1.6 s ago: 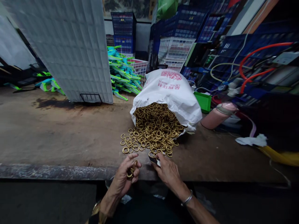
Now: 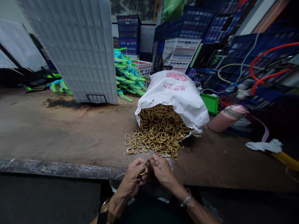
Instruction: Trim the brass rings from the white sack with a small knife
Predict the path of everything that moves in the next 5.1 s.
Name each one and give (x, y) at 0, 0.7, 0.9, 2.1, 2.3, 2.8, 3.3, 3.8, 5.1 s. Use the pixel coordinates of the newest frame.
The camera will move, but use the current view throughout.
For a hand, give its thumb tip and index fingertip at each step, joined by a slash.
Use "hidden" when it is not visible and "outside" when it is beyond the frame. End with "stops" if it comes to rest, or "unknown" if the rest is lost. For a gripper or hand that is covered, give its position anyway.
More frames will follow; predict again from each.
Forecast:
small knife with white-wrapped handle: (156, 162) (163, 158) (160, 160) (159, 153) (158, 155) (154, 154) (156, 157) (148, 163) (154, 147)
small bunch of brass rings: (140, 176) (139, 201) (131, 201) hidden hidden hidden hidden hidden hidden
brass ring: (148, 163) (148, 189) (140, 191) hidden hidden hidden hidden hidden hidden
brass ring: hidden (156, 156) (156, 156) (148, 156) (146, 159) (146, 158) (148, 159) (142, 161) hidden
left hand: (146, 163)/(144, 167) (146, 189)/(143, 190) (140, 192)/(138, 195) (145, 161)/(145, 159) (146, 157)/(145, 163) (148, 159)/(148, 165) (147, 158)/(147, 165) (145, 160)/(142, 166) (138, 153)/(138, 152)
right hand: (152, 162)/(150, 166) (167, 162)/(161, 159) (163, 162)/(159, 159) (149, 155)/(151, 158) (149, 155)/(149, 159) (147, 154)/(150, 159) (152, 157)/(150, 161) (154, 168)/(149, 162) (151, 148)/(149, 146)

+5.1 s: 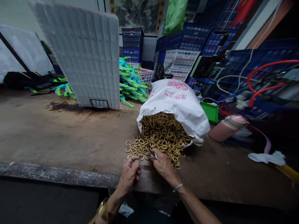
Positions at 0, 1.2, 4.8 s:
brass ring: (152, 151) (147, 158) hidden
left hand: (140, 161)/(139, 160) (149, 159)/(149, 163) (146, 164)/(147, 170)
right hand: (152, 156)/(150, 154) (148, 155)/(149, 162) unknown

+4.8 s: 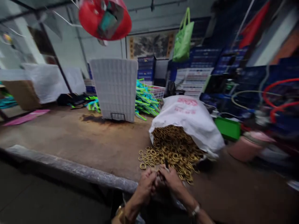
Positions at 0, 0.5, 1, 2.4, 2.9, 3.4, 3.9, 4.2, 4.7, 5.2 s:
small knife with white-wrapped handle: hidden (167, 169) (171, 170) (155, 168) (158, 168) (161, 169) (164, 170) (163, 177) (159, 182) (161, 173)
brass ring: (157, 172) (160, 173) (163, 176) hidden hidden hidden hidden hidden hidden hidden
brass ring: hidden hidden hidden hidden hidden hidden (157, 174) (158, 175) (155, 175) (157, 181)
left hand: (158, 171)/(159, 178) (162, 174)/(160, 183) (162, 175)/(162, 182) (140, 162)/(143, 163) (126, 129)/(131, 128) (153, 169)/(153, 174) (157, 174)/(157, 181) (158, 174)/(156, 180) (157, 174)/(155, 180) (155, 179)/(154, 186)

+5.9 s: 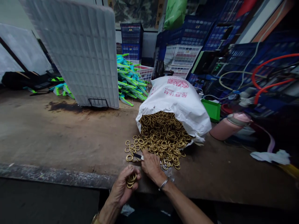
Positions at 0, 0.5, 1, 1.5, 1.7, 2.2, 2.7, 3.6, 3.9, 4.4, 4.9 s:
small knife with white-wrapped handle: (140, 157) (146, 164) (151, 159) (151, 165) (146, 169) (144, 170) (139, 162) (143, 161) (150, 163) (150, 161) (149, 166)
handful of brass rings: (131, 179) hidden hidden hidden hidden hidden (125, 192) hidden hidden hidden hidden
brass ring: (140, 160) (140, 162) (143, 164) (144, 165) (141, 165) (139, 167) (130, 176) hidden hidden hidden hidden
left hand: (134, 168)/(134, 170) (141, 163)/(142, 167) (144, 165)/(144, 172) (144, 164)/(142, 170) (144, 166)/(142, 171) (141, 168)/(138, 175) (129, 175)/(131, 183) (133, 165)/(133, 166) (140, 167)/(140, 171) (142, 167)/(142, 173) (140, 167)/(139, 172)
right hand: (146, 160)/(144, 156) (147, 165)/(146, 163) (144, 160)/(146, 168) (150, 166)/(146, 168) (153, 174)/(145, 170) (151, 174)/(145, 168) (145, 166)/(139, 161) (141, 164)/(141, 163) (142, 167)/(145, 169) (144, 162)/(146, 168) (147, 166)/(144, 170)

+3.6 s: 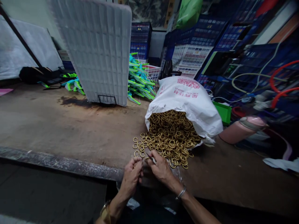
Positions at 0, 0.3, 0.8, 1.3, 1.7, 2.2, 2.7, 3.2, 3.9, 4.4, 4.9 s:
small knife with white-wrapped handle: (151, 158) (159, 160) (159, 158) (158, 163) (152, 166) (140, 159) (135, 154) (152, 157) (154, 160) (156, 163) (147, 168)
handful of brass rings: hidden hidden hidden hidden hidden (135, 185) (126, 178) hidden hidden hidden hidden
brass ring: (146, 160) (149, 163) (151, 164) (150, 163) (146, 164) (139, 172) hidden hidden hidden hidden hidden
brass ring: (137, 154) (137, 154) (137, 154) (137, 154) (137, 154) (137, 154) (140, 157) (144, 161) (147, 164) (148, 165) (142, 167)
left hand: (143, 161)/(142, 161) (150, 163)/(149, 166) (152, 163)/(150, 169) (150, 162)/(148, 168) (151, 163)/(147, 168) (139, 169)/(141, 177) (129, 166)/(131, 168) (141, 162)/(141, 162) (149, 165)/(147, 170) (147, 164)/(146, 169) (146, 165)/(143, 172)
right hand: (150, 160)/(149, 160) (152, 163)/(154, 165) (153, 159)/(155, 165) (155, 162)/(153, 166) (157, 170)/(151, 166) (147, 162)/(141, 155) (139, 158)/(139, 151) (148, 158)/(149, 161) (149, 162)/(150, 165) (153, 162)/(151, 166) (154, 170)/(150, 165)

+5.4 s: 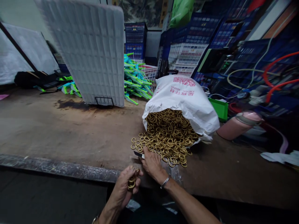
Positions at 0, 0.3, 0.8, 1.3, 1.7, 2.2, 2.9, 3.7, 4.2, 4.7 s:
small knife with white-wrapped handle: (140, 155) (143, 156) (155, 158) (154, 159) (157, 160) (150, 167) (153, 154) (151, 153) (159, 155) (157, 156)
handful of brass rings: (131, 183) (130, 177) hidden hidden hidden hidden (138, 180) (137, 178) (139, 172) (140, 166)
brass ring: (144, 159) (144, 160) (145, 163) (147, 166) (149, 164) (146, 164) (144, 168) hidden hidden hidden
brass ring: hidden hidden hidden hidden hidden hidden hidden hidden (153, 155) (148, 160)
left hand: (136, 167)/(138, 172) (133, 165)/(136, 165) (142, 162)/(143, 163) (148, 165)/(147, 172) (148, 164)/(148, 170) (148, 163)/(146, 170) (143, 164)/(144, 170) (142, 163)/(140, 168) (145, 159)/(145, 161) (149, 160)/(149, 165)
right hand: (144, 158)/(144, 153) (146, 159)/(146, 155) (147, 161)/(149, 162) (147, 162)/(150, 165) (152, 162)/(151, 166) (157, 173)/(151, 166) (157, 157)/(156, 153) (152, 156)/(154, 153) (154, 153)/(152, 157) (150, 155)/(149, 162)

